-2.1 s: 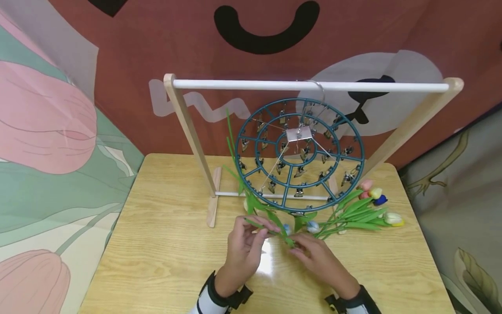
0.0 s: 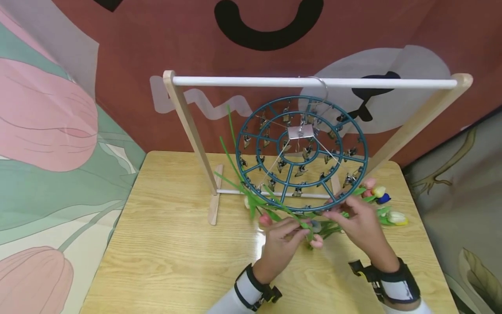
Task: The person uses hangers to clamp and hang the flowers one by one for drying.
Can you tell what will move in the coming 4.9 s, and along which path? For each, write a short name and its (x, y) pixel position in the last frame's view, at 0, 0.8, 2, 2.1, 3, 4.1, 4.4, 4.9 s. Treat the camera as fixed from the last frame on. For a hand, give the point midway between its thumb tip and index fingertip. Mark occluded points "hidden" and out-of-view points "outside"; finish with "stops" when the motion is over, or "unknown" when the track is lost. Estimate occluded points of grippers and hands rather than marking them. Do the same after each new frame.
pale pink tulip: (288, 213) (293, 211) (266, 208) (264, 207) (242, 189) (245, 187) (246, 189) (263, 200)
pale yellow tulip: (368, 199) (368, 199) (368, 199) (368, 199) (353, 210) (355, 213) (354, 217) (343, 221)
left hand: (313, 230) (313, 226) (286, 222) (283, 220) (257, 205) (261, 206) (261, 208) (283, 225)
right hand: (329, 210) (322, 211) (352, 209) (352, 209) (355, 217) (341, 215) (337, 217) (326, 221)

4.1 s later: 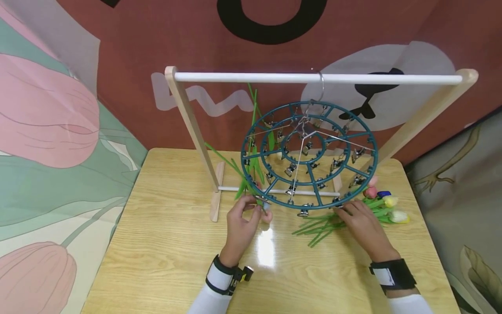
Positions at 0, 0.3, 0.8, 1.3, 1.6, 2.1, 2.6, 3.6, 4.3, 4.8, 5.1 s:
pale pink tulip: (248, 184) (248, 186) (266, 196) stops
pale yellow tulip: (357, 211) (356, 214) (345, 218) (335, 220) (318, 220) (314, 221) (296, 219) (287, 213) (293, 210) stops
left hand: (262, 204) (262, 205) (285, 223) (293, 222) (287, 221) (280, 221) (280, 225) (310, 224) stops
right hand: (343, 213) (338, 214) (327, 219) (317, 220) (320, 221) (338, 223) (336, 227) (321, 217) (320, 212) (320, 216) (319, 216)

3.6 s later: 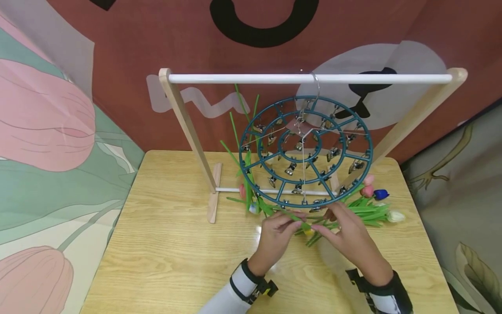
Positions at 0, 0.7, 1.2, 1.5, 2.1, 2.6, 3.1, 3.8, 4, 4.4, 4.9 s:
pale yellow tulip: (283, 213) (289, 210) (291, 211) (291, 211) (273, 213) (252, 203) (245, 201) (236, 191) (236, 191) (237, 188) (245, 191)
left hand: (307, 223) (307, 222) (307, 222) (309, 223) (300, 224) (277, 217) (261, 208) (250, 195) (250, 195) (249, 193) (249, 198)
right hand: (317, 217) (316, 211) (316, 215) (314, 216) (313, 220) (325, 225) (327, 225) (341, 225) (341, 222) (337, 217) (342, 215)

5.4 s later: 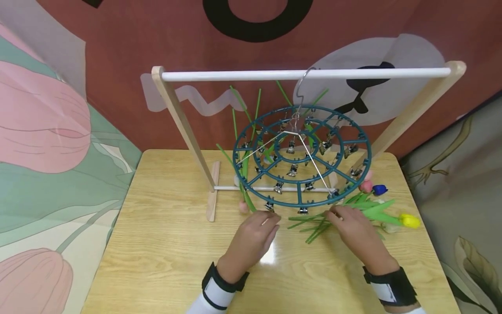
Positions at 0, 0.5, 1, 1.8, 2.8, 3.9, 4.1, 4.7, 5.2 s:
bright yellow tulip: (361, 216) (343, 220) (314, 222) (291, 219) (254, 207) (258, 206) (259, 207) (257, 204) (246, 199)
left hand: (282, 222) (291, 223) (274, 224) (276, 231) (270, 213) (270, 211) (271, 211) (272, 212) (259, 207)
right hand: (334, 217) (311, 222) (314, 222) (313, 227) (275, 208) (275, 209) (276, 209) (276, 207) (289, 226)

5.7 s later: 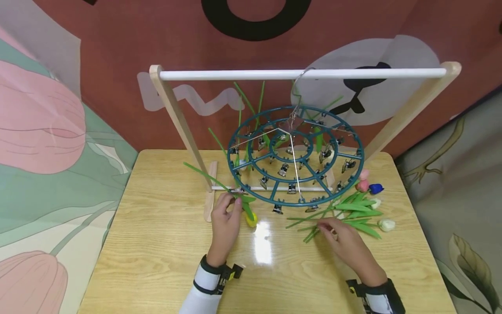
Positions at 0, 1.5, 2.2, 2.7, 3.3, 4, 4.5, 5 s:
bright yellow tulip: (233, 194) (244, 192) stops
white tulip: (352, 222) (351, 221) (329, 225) (314, 227) (296, 223) (268, 218) (261, 213) (259, 209)
left hand: (244, 197) (242, 203) (281, 232) (270, 230) (250, 217) (280, 222) stops
right hand: (321, 226) (332, 219) (306, 228) (300, 227) (321, 226) (293, 230) (285, 227) (271, 206)

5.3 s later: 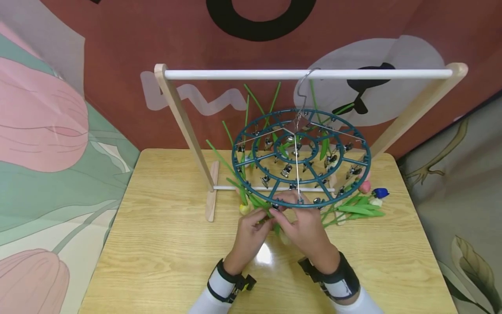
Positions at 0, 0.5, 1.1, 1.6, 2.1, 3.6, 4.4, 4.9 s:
white tulip: (263, 208) (264, 209) (265, 209) (264, 209) (254, 204) (225, 183) (240, 189) (239, 188)
left hand: (280, 216) (281, 215) (283, 217) (282, 216) (269, 211) (239, 188) (244, 203) (272, 228)
right hand: (273, 205) (279, 208) (279, 210) (278, 211) (298, 235) (337, 222) (325, 214) (325, 213)

